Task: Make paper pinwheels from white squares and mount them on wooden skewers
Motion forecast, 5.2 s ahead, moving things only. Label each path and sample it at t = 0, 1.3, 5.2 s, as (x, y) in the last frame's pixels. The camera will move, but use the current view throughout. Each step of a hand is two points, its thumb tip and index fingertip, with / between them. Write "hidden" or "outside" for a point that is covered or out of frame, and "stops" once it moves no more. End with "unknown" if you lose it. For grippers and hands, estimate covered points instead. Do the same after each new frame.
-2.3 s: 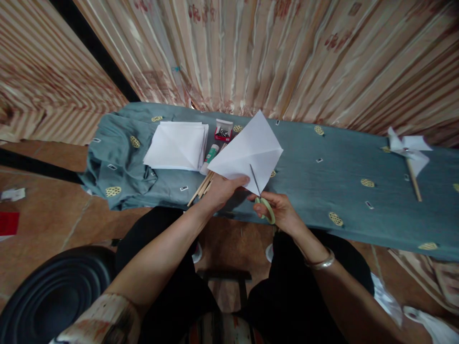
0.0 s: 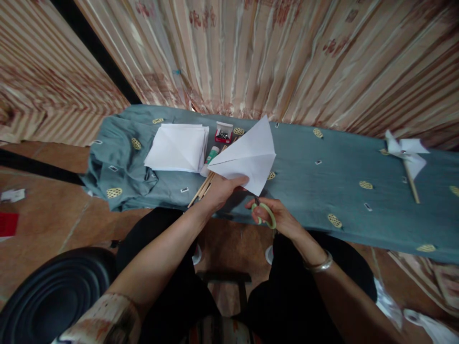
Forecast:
creased white paper square: (250, 158) (268, 187) (243, 149)
green-handled scissors: (260, 204) (306, 184) (263, 202)
left hand: (249, 178)/(244, 171) (260, 201)/(260, 196) (245, 170)/(239, 169)
right hand: (253, 209)/(249, 213) (284, 194)/(288, 185) (253, 210)/(255, 214)

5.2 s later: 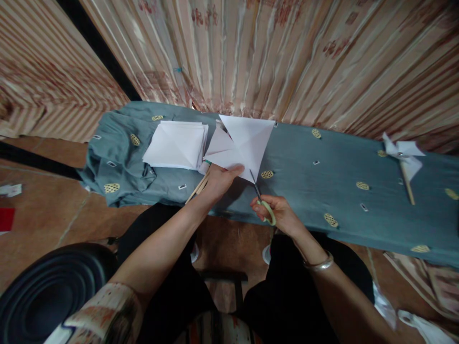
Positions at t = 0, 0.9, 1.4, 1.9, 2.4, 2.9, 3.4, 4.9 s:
creased white paper square: (241, 147) (250, 154) (251, 154) (253, 157) (256, 161) (254, 161) (256, 162) (247, 153)
left hand: (243, 168)/(237, 166) (249, 175)/(245, 165) (249, 175)/(245, 165) (250, 177)/(246, 169) (253, 182)/(248, 173) (252, 182)/(249, 171) (253, 185)/(251, 177) (247, 175)/(242, 164)
right hand: (249, 207)/(252, 212) (251, 204)/(253, 210) (251, 204)/(253, 209) (251, 203)/(254, 209) (254, 201)/(258, 213) (252, 202)/(260, 211) (254, 202)/(258, 213) (260, 210)/(259, 213)

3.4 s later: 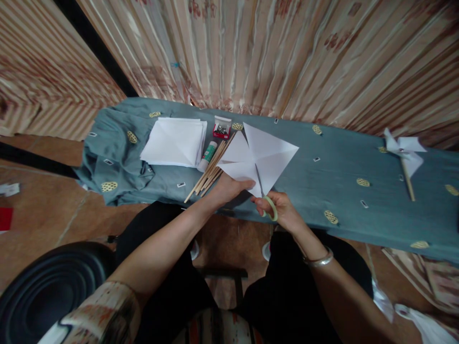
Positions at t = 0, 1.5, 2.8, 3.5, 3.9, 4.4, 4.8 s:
creased white paper square: (256, 159) (247, 150) (263, 167) (238, 148) (236, 145) (239, 146) (240, 148)
green-handled scissors: (264, 197) (265, 198) (304, 172) (282, 190) (270, 200) (266, 198) (265, 198)
left hand: (253, 182)/(250, 174) (247, 173)/(241, 162) (241, 157)/(252, 163) (244, 164)/(240, 153) (244, 160)/(237, 151) (247, 164)/(241, 163) (247, 165)/(242, 157)
right hand: (253, 199)/(258, 210) (260, 208)/(258, 211) (284, 172)/(285, 172) (276, 187)/(266, 195) (267, 204)/(259, 212) (261, 201)/(253, 208) (260, 200)/(253, 208)

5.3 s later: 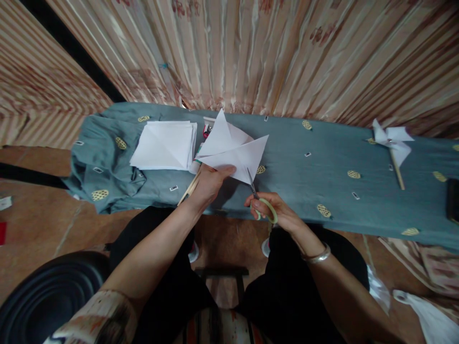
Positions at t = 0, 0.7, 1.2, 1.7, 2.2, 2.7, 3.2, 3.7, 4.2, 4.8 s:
creased white paper square: (231, 150) (231, 150) (230, 149) (237, 155) (237, 155) (237, 155) (240, 158) stops
left hand: (239, 168)/(234, 156) (236, 168)/(232, 156) (236, 168)/(232, 158) (240, 172)/(235, 161) (241, 173)/(235, 162) (240, 172)/(235, 161) (242, 175)/(237, 164) stops
right hand: (249, 201)/(247, 208) (248, 204)/(249, 211) (246, 205)/(249, 210) (246, 202)/(248, 208) (246, 201)/(248, 208) (245, 202)/(250, 208) (246, 201)/(248, 206) (246, 201)/(249, 207) (246, 200)/(249, 208) (246, 198)/(256, 212)

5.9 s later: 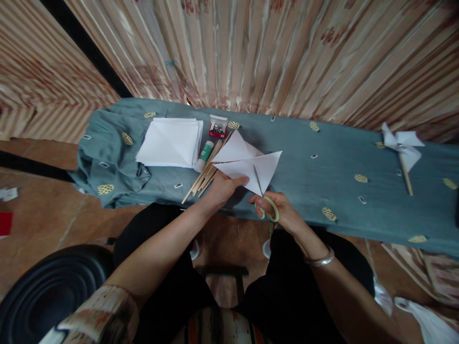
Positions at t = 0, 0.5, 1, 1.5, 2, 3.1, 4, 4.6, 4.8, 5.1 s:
creased white paper square: (246, 161) (245, 168) (253, 175) stops
green-handled scissors: (263, 196) (303, 201) (301, 183) (302, 183) stops
green and white glue stick: (207, 151) (207, 151) (207, 151) (207, 151) (205, 153) (266, 203) (291, 187) (272, 165) (271, 166) (268, 168)
white glue stick cap: (199, 164) (199, 164) (199, 164) (199, 164) (199, 167) (249, 222) (248, 204) hidden hidden hidden
left hand: (250, 177)/(245, 167) (254, 183)/(249, 172) (260, 191)/(254, 185) (236, 194)/(233, 201) (203, 167)/(202, 154) (261, 214)/(261, 206) (254, 212)/(256, 205) stops
right hand: (253, 198)/(260, 213) (291, 207)/(298, 201) (298, 189)/(311, 179) (298, 189)/(306, 179) (284, 179)/(285, 174) (266, 206)/(260, 200) (296, 181)/(286, 187) (261, 166)/(267, 165) (259, 168)/(267, 167) (256, 173)/(263, 170)

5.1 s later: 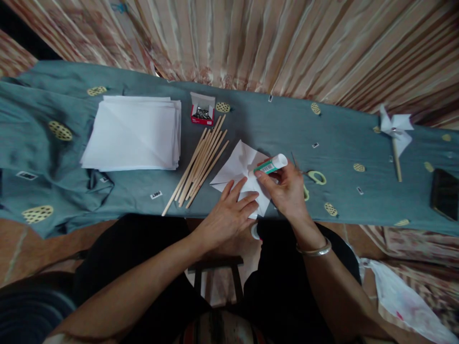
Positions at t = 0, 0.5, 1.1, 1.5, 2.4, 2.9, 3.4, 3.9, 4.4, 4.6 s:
green and white glue stick: (270, 165) (264, 166) (261, 168) (259, 174) (265, 175) (273, 165) (264, 168) (266, 167) stops
right hand: (255, 172)/(262, 166) (252, 173)/(259, 171) (252, 176)/(255, 172) (252, 182)/(251, 172) (257, 184)/(257, 171) (267, 167)/(267, 167) (254, 173)/(260, 173) (256, 170)/(261, 172) (257, 172)/(262, 173) (256, 174)/(262, 174)

